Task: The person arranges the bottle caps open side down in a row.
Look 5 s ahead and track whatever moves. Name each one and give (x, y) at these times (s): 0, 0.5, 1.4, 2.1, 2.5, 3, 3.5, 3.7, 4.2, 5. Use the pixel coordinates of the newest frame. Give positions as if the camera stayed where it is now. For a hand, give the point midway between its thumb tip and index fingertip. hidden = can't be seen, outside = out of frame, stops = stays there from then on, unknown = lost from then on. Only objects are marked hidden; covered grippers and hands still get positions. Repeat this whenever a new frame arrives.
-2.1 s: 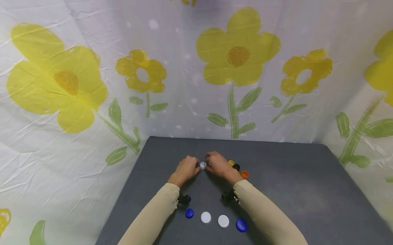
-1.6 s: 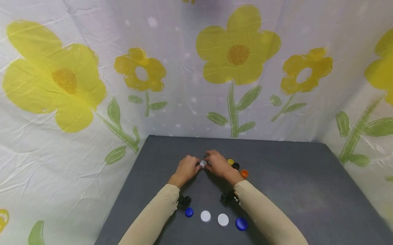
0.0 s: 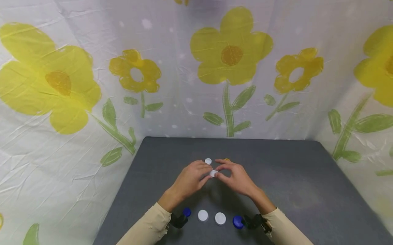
plain white bottle cap: (213, 174) (214, 174) (228, 177) (254, 203) (259, 216) (259, 222) stops
left hand: (209, 173) (209, 173) (221, 177) (247, 203) (250, 217) (249, 221) (247, 220) (241, 210) (219, 183) (200, 159)
right hand: (211, 173) (214, 173) (225, 179) (250, 204) (256, 216) (256, 223) (255, 222) (254, 211) (237, 185) (215, 162)

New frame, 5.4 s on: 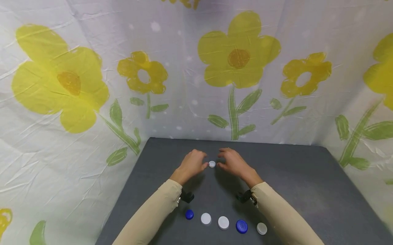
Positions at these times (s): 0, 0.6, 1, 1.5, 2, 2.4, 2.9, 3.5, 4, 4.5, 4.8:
white bottle cap with green logo: (212, 164) (212, 164) (212, 164) (213, 162) (215, 159) (215, 162) (217, 169) (212, 177) (210, 176) (206, 175) (200, 181)
left hand: (204, 159) (205, 163) (206, 165) (207, 163) (209, 159) (210, 163) (209, 169) (206, 177) (204, 177) (201, 176) (195, 182)
right hand: (214, 160) (211, 163) (210, 165) (211, 162) (211, 160) (213, 162) (214, 170) (211, 175) (209, 177) (205, 175) (199, 182)

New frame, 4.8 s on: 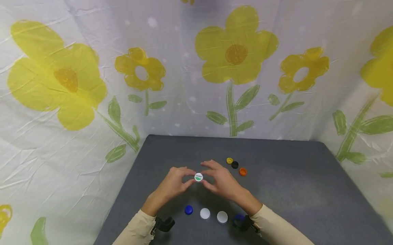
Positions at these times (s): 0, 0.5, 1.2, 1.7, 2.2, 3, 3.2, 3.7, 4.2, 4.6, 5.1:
white bottle cap with green logo: (198, 177) (191, 187) (191, 195) stops
left hand: (193, 178) (186, 188) (183, 196) (185, 186) (201, 163) (220, 157) (222, 157) stops
right hand: (198, 178) (190, 187) (191, 196) (201, 182) (223, 162) (229, 158) (228, 161) (228, 163) (226, 161) stops

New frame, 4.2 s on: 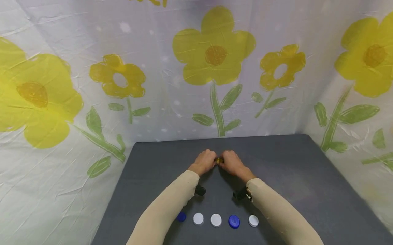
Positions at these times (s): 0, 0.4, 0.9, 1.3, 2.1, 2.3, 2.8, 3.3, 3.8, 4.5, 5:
yellow bottle cap: (219, 161) (217, 159) (217, 160) (217, 163) (218, 169) (216, 169) (212, 168) (213, 168) (207, 173) (199, 192) (198, 199)
left hand: (212, 162) (212, 161) (212, 161) (210, 163) (214, 169) (212, 170) (207, 169) (207, 168) (202, 173) (193, 194) (190, 200)
right hand: (216, 162) (214, 160) (215, 162) (214, 164) (215, 170) (214, 167) (212, 167) (212, 169) (205, 174) (197, 193) (196, 199)

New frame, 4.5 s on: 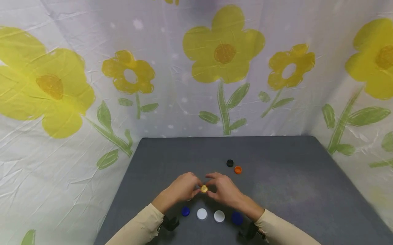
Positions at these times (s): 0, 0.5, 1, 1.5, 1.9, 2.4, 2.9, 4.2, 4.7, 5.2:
yellow bottle cap: (204, 189) (202, 195) stops
black bottle cap: (230, 163) (230, 163) (230, 163) (230, 163) (230, 163) (230, 163) (230, 163) (228, 158) (224, 163) (219, 175)
left hand: (198, 190) (195, 195) (193, 196) (196, 179) (211, 164) (221, 160) (222, 162) (221, 160) (217, 164) (214, 174)
right hand: (202, 190) (200, 195) (200, 197) (214, 175) (229, 162) (229, 160) (228, 165) (225, 159) (221, 163) (216, 174)

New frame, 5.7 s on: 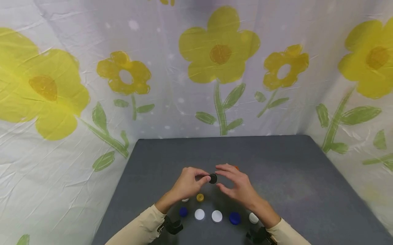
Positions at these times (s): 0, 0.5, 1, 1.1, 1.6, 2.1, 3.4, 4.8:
black bottle cap: (212, 178) (216, 181) (215, 192) (215, 192) (215, 198) stops
left hand: (208, 177) (211, 182) (210, 192) (209, 195) (207, 198) (204, 191) (227, 169) (230, 169)
right hand: (213, 178) (214, 181) (213, 191) (214, 192) (213, 197) (220, 189) (235, 166) (233, 170)

